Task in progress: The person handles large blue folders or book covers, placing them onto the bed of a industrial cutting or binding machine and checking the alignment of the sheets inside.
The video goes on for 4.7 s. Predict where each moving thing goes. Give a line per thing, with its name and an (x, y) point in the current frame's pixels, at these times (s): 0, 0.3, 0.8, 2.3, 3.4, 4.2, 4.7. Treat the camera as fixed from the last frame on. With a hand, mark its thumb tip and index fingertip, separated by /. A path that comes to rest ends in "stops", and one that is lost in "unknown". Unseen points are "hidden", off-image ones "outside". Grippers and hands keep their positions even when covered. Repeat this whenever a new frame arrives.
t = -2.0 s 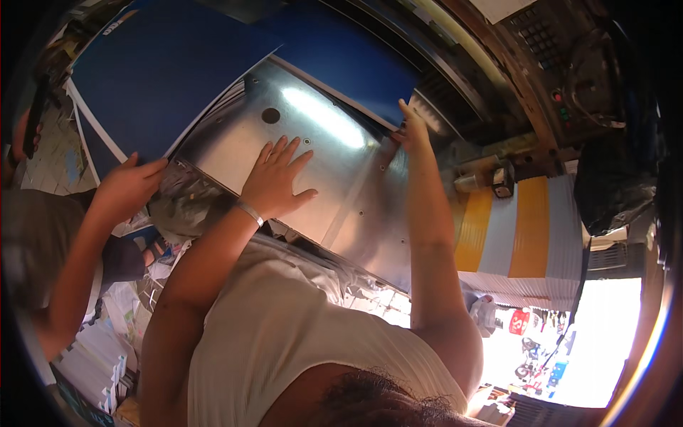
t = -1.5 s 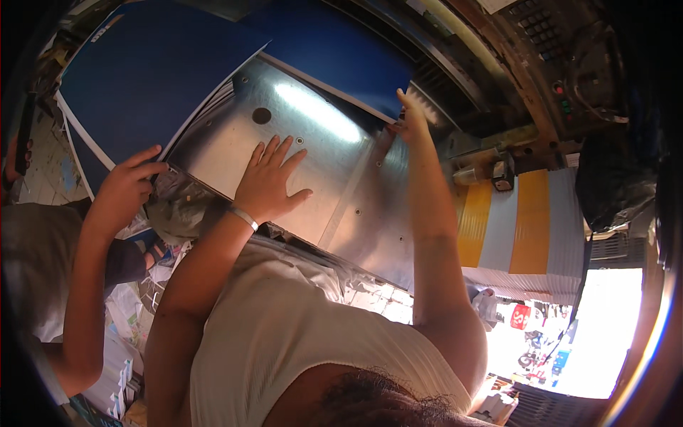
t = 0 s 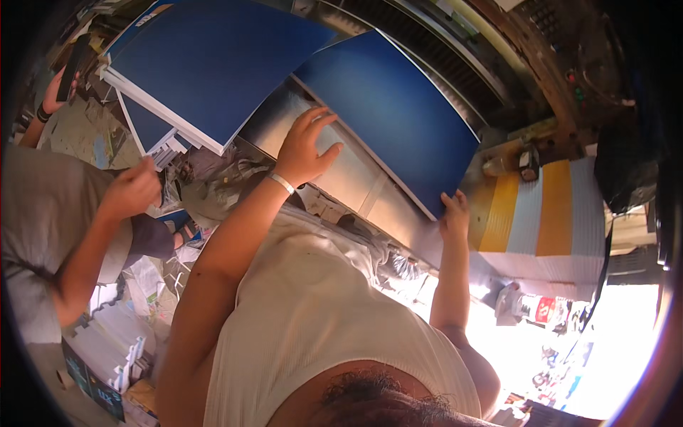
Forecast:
stack of large blue cover sheets: (393, 115) (397, 157) (399, 173) (384, 162) (404, 160) stops
left hand: (338, 148)/(334, 118) (292, 164)/(281, 131) (295, 149)/(276, 105) (279, 182)/(284, 156) (329, 132)/(331, 123) (315, 114)/(315, 104) (319, 116)/(317, 104)
right hand: (442, 194)/(450, 187) (443, 254)/(453, 244) (459, 273)/(465, 256) (454, 224)/(472, 199) (362, 194)/(360, 179) (372, 211)/(376, 147) (377, 203)/(379, 140)

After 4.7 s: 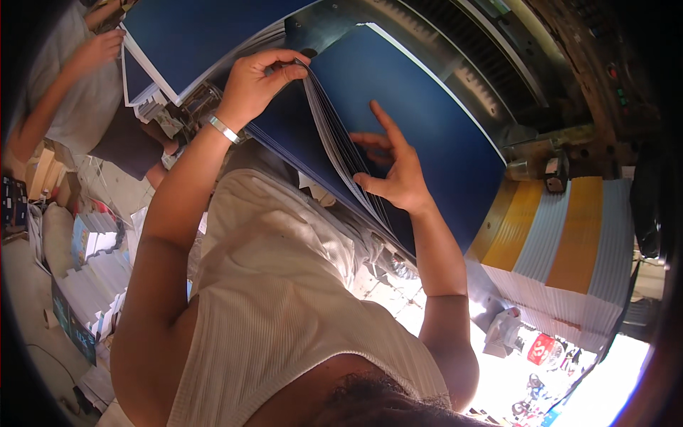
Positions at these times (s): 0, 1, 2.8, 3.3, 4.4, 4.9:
stack of large blue cover sheets: (406, 133) (414, 137) (404, 131) (402, 131) (391, 132) (403, 146)
left hand: (303, 71)/(305, 59) (313, 65)/(309, 62) (288, 82)/(294, 74) (292, 81)/(294, 72) (247, 88)/(257, 79) (270, 111)/(262, 98)
right hand: (360, 179)/(374, 106) (356, 176)/(373, 146) (352, 178)/(363, 152) (354, 174)/(364, 152) (328, 205)/(325, 142) (456, 228)/(494, 222)

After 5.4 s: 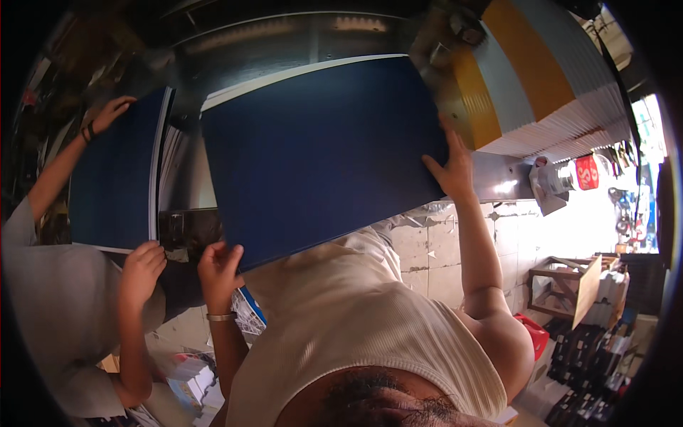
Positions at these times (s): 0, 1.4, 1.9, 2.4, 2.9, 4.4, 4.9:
stack of large blue cover sheets: (326, 152) (308, 96) (312, 96) (367, 78) (348, 139) (308, 71) (272, 55)
left hand: (234, 242)/(225, 234) (208, 193)/(191, 160) (145, 144)/(147, 108) (56, 143)/(87, 99) (101, 115)/(132, 117) (114, 111)/(117, 95) (71, 141)/(86, 126)
right hand: (429, 156)/(444, 114) (507, 66)/(511, 54) (530, 113)/(532, 84) (562, 82)/(528, 61) (522, 153)/(473, 115) (515, 61)/(511, 46) (557, 77)/(549, 59)

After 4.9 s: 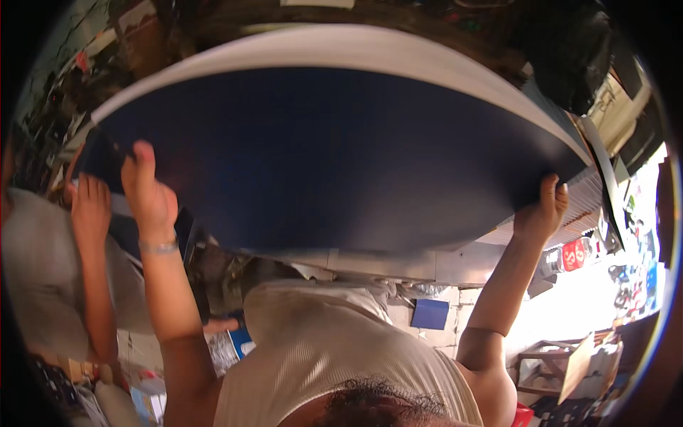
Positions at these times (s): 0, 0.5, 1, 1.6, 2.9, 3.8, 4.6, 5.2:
stack of large blue cover sheets: (341, 149) (333, 169) (339, 184) (347, 187) (339, 213) (342, 203) (324, 218) (326, 218)
left hand: (145, 141)/(160, 134) (209, 192)/(209, 181) (227, 216)/(215, 188) (215, 219)/(213, 209) (235, 211)/(223, 226) (231, 196)/(223, 200) (236, 242)/(226, 221) (276, 273)/(269, 249)
right hand: (546, 177)/(542, 162) (469, 219)/(479, 201) (448, 238)/(463, 215) (433, 251)/(449, 237) (428, 255)/(430, 239) (418, 245)/(423, 228) (449, 228)/(458, 209) (320, 148)/(327, 125)

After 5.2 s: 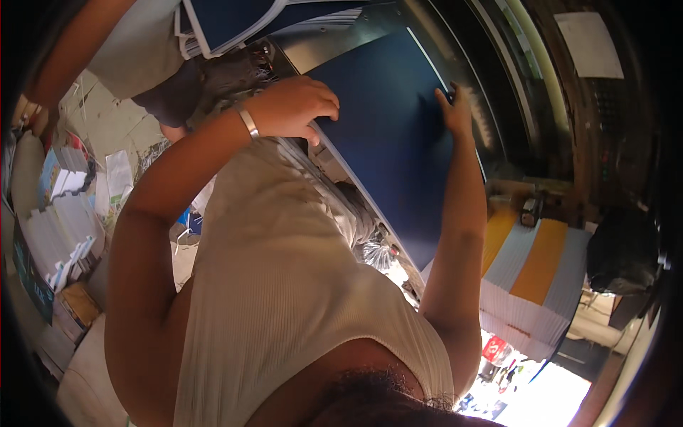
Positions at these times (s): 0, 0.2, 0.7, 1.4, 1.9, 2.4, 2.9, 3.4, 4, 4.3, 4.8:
stack of large blue cover sheets: (393, 139) (390, 137) (389, 132) (402, 127) (408, 133) (408, 133) (414, 134) (414, 141) stops
left hand: (316, 139)/(334, 114) (314, 139)/(328, 118) (312, 138)/(325, 117) (307, 140)/(324, 117) (295, 133)/(311, 112) (269, 90)/(274, 82) (325, 70)/(341, 56) (345, 48)/(353, 42) stops
right hand: (435, 89)/(453, 81) (431, 84)/(455, 75) (425, 81)/(453, 70) (381, 103)/(396, 75) (342, 138)/(342, 115) (335, 146)/(337, 124) (340, 147)/(342, 123) (346, 154)/(370, 93) (354, 147)/(370, 90) stops

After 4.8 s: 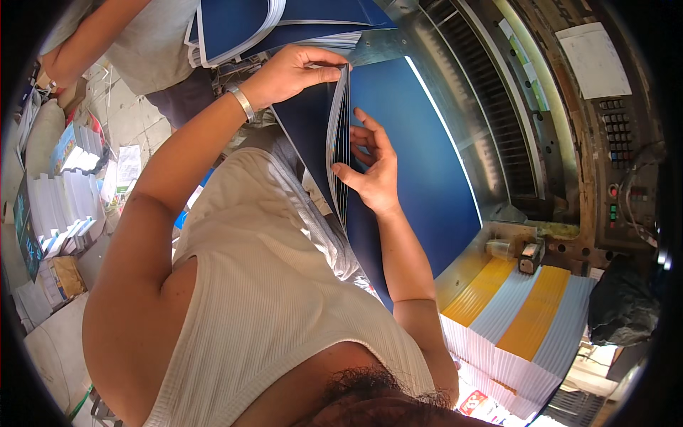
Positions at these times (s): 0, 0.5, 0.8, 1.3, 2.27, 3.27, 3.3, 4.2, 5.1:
left hand: (336, 73)/(348, 68) (325, 81)/(336, 75) (325, 78)/(332, 72) (325, 76)/(333, 70) (321, 80)/(329, 77) stops
right hand: (332, 168)/(358, 113) (360, 161)/(351, 135) (327, 169)/(358, 150) (329, 167)/(358, 150) (346, 160)/(349, 150) (333, 164)/(354, 152) stops

